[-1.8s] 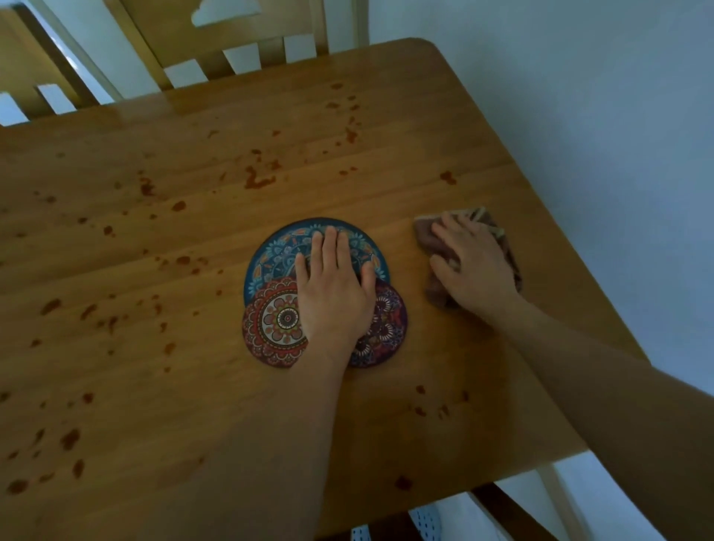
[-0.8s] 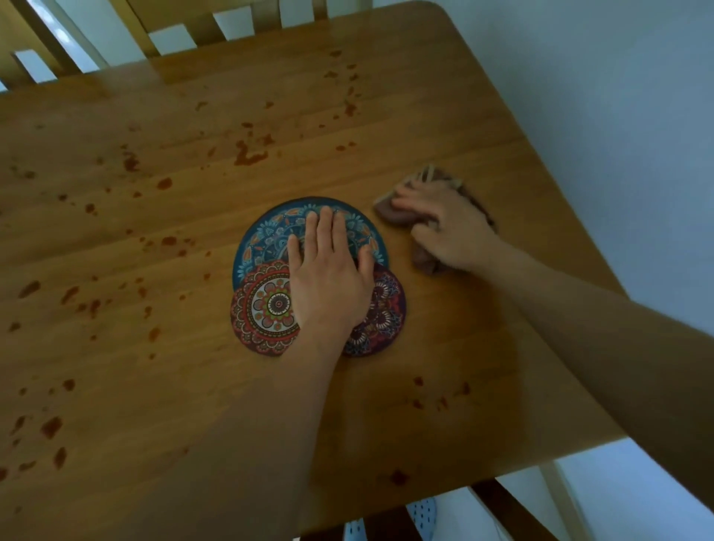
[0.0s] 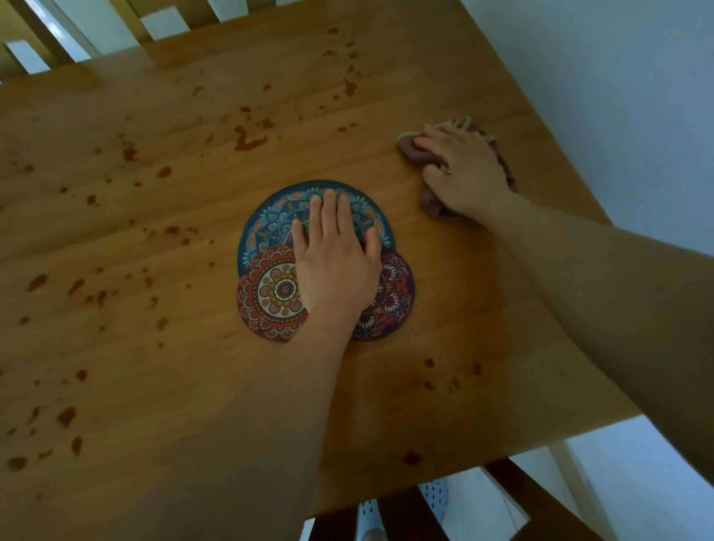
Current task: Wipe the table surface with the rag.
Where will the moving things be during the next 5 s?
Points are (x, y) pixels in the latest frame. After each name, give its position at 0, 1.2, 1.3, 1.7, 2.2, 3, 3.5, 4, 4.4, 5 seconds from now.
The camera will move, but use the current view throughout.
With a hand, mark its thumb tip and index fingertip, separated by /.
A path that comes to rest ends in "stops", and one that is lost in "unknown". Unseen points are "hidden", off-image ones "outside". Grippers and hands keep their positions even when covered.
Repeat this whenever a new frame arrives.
brown rag with tan trim: (457, 167) (366, 142) (358, 149) (517, 202) (443, 192) (521, 257) (442, 396) (385, 402) (448, 397) (447, 316)
left hand: (371, 226)/(336, 194) (351, 225)/(325, 202) (351, 225)/(325, 202) (348, 225)/(325, 202) (350, 227)/(326, 205) (357, 223)/(343, 216) (359, 250)/(348, 215) (361, 251)/(349, 219) stops
right hand: (428, 166)/(418, 141) (333, 142)/(325, 128) (336, 154)/(316, 152) (510, 214)/(489, 196) (412, 195)/(401, 169) (504, 258)/(491, 226) (416, 452)/(386, 380) (369, 478)/(328, 419) (445, 425)/(413, 428) (435, 302)/(426, 264)

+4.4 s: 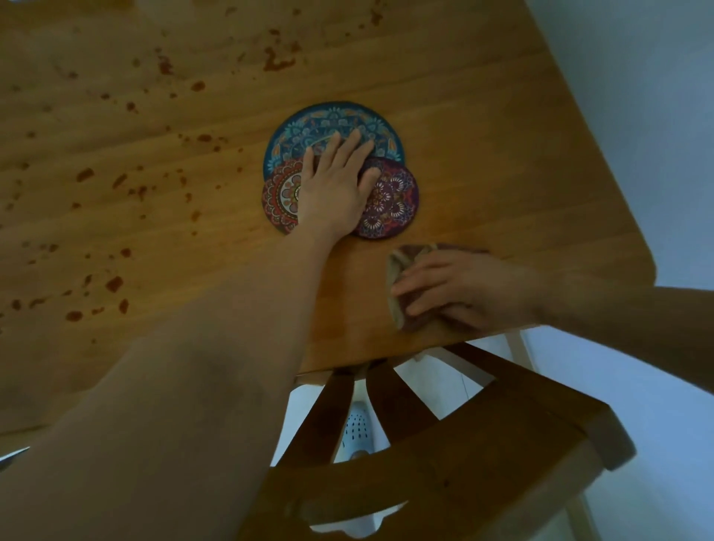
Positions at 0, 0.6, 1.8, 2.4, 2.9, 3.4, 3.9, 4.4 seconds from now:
brown rag with tan trim: (437, 287) (444, 227) (317, 302) (185, 242) (188, 245) (187, 242) (186, 242) (243, 235)
large blue patterned round mat: (334, 155) (334, 155) (334, 155) (334, 155) (334, 155) (344, 165) (387, 194) (378, 189)
red-orange mandala coaster: (298, 195) (298, 195) (298, 195) (303, 194) (325, 184) (331, 177) (377, 201) (384, 198)
dark maroon floral coaster: (380, 197) (380, 197) (380, 197) (377, 199) (368, 184) (374, 180) (418, 214) (410, 207)
left hand: (373, 167)/(367, 140) (372, 168)/(366, 139) (345, 347)/(367, 312) (234, 236)/(220, 205) (234, 234)/(217, 202) (235, 234)/(218, 201) (236, 231)/(218, 198) (288, 236)/(283, 200)
right hand: (432, 309)/(405, 310) (435, 212)/(431, 182) (349, 199)/(344, 170) (337, 168)/(342, 160) (346, 158)/(357, 149) (344, 163)/(396, 142) (404, 195)/(459, 142) (320, 183)/(329, 171)

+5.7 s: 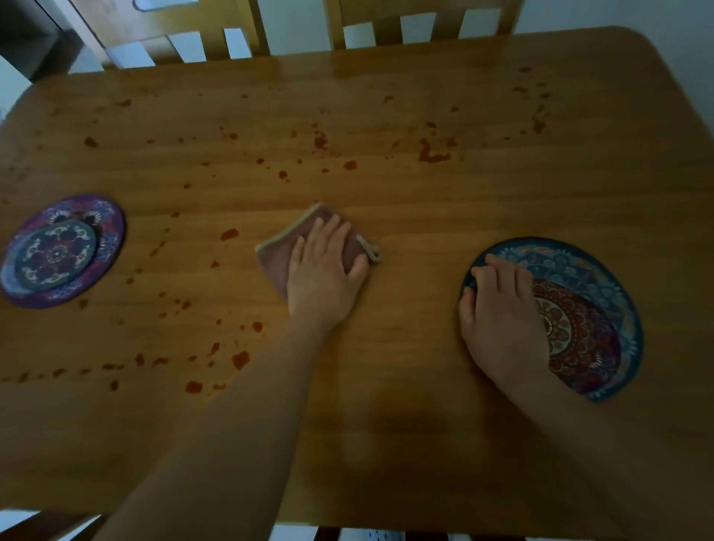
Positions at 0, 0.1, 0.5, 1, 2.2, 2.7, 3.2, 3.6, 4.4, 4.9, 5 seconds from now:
brown rag with tan trim: (314, 252) (305, 229) (321, 232) (358, 327) (285, 332) (277, 322) (280, 307) (271, 293) (303, 288) (228, 280) (217, 255)
left hand: (361, 253)/(345, 223) (351, 224)/(332, 199) (369, 224)/(351, 199) (404, 353)/(407, 312) (338, 345)/(328, 307) (342, 324)/(313, 284) (257, 276)/(265, 262) (304, 290)/(294, 258) (339, 296)/(334, 264) (258, 270)/(244, 244) (242, 238)/(218, 220)
right hand: (474, 292)/(482, 282) (473, 292)/(482, 283) (474, 290)/(482, 283) (474, 292)/(483, 283) (477, 293)/(486, 283) (480, 295)/(486, 286) (372, 283)/(370, 259) (367, 287)/(376, 263) stops

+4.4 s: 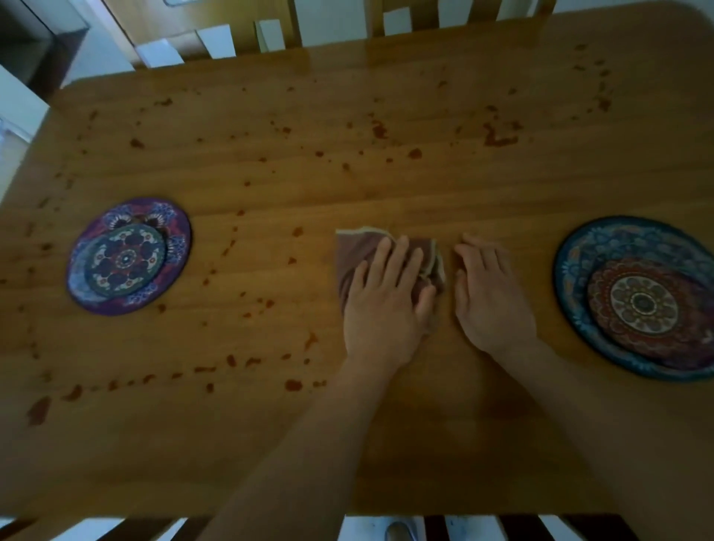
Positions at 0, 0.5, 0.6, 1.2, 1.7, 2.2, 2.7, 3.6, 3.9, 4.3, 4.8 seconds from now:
brown rag with tan trim: (387, 279) (307, 276) (291, 251) (412, 249) (277, 310) (379, 294) (280, 372) (355, 341) (270, 339) (253, 249) (335, 259)
left hand: (430, 285)/(414, 253) (340, 263)/(317, 238) (317, 232)/(286, 215) (448, 253)/(441, 225) (301, 293)/(288, 265) (420, 285)/(396, 255) (291, 355)/(263, 327) (379, 345)/(370, 302) (284, 331)/(264, 293) (265, 233)/(239, 212) (352, 259)/(348, 227)
right hand: (461, 272)/(461, 249) (460, 275)/(460, 254) (458, 274)/(458, 252) (474, 275)/(471, 255) (467, 277)/(463, 261) (465, 279)/(461, 259) (461, 279)/(455, 261) (461, 284)/(447, 258) (371, 277)/(367, 254) (367, 282)/(370, 257) (373, 265)/(394, 232)

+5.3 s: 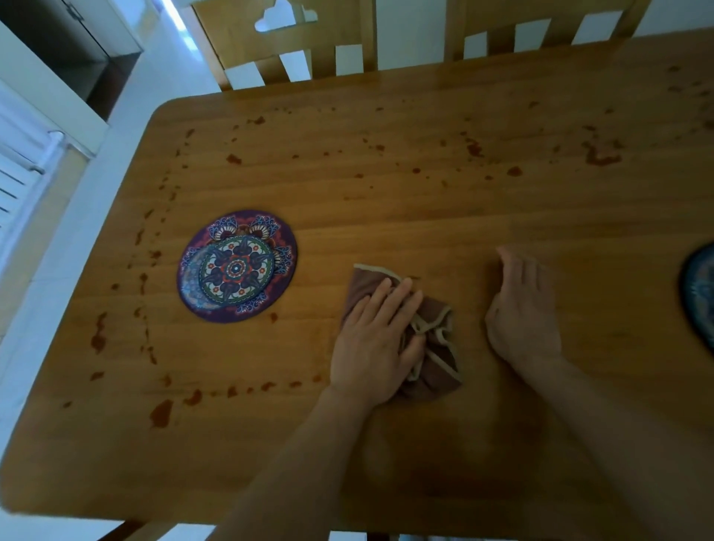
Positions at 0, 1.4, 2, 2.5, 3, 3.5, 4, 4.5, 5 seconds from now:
brown rag with tan trim: (399, 331) (451, 313) (450, 327) (452, 328) (460, 318) (478, 380) (446, 351) (413, 348) (597, 269)
left hand: (424, 332)/(418, 289) (369, 268)/(382, 288) (360, 302)/(365, 285) (373, 312)/(347, 311) (416, 363)/(413, 365) (378, 347)/(384, 357) (338, 329)/(325, 314) (352, 303)/(354, 294) (385, 273)/(348, 247)
right hand: (505, 292)/(505, 252) (528, 266)/(507, 289) (513, 279)/(511, 269) (550, 291)/(591, 277) (532, 339)/(528, 344) (583, 331)/(570, 331) (512, 322)/(525, 326) (373, 349)/(400, 302) (568, 258)/(620, 238)

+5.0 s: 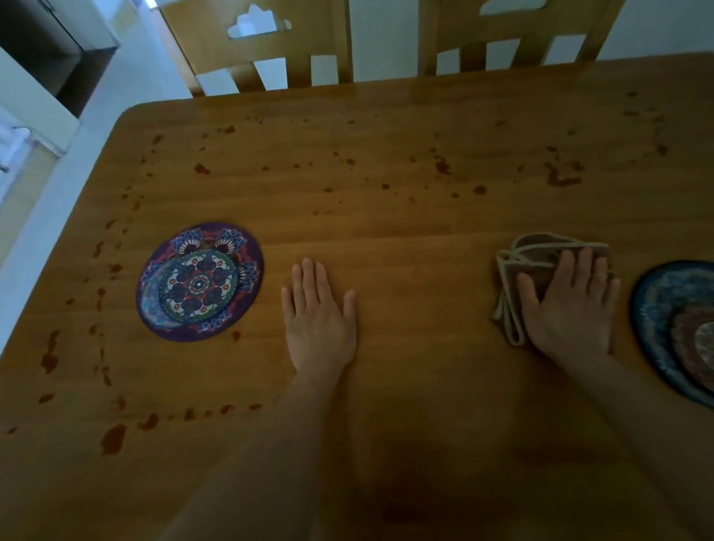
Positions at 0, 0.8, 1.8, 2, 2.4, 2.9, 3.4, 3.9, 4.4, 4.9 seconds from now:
brown rag with tan trim: (553, 288) (456, 326) (406, 314) (468, 317) (532, 387) (385, 413) (348, 384) (237, 396) (71, 439) (76, 431)
left hand: (349, 290)/(314, 263) (332, 291)/(312, 264) (337, 292)/(319, 268) (341, 288)/(318, 267) (342, 290)/(318, 267) (411, 394)/(410, 365) (384, 383)/(365, 332) (258, 376)/(225, 343) (81, 405)/(39, 395) (86, 396)/(39, 393)
right hand: (526, 277)/(575, 258) (432, 330)/(432, 289) (368, 325)/(375, 275) (432, 324)/(443, 271) (495, 392)/(531, 336) (359, 410)/(388, 379) (400, 349)/(392, 327) (323, 341)/(321, 318) (283, 341)/(293, 308) (280, 343)/(291, 310)

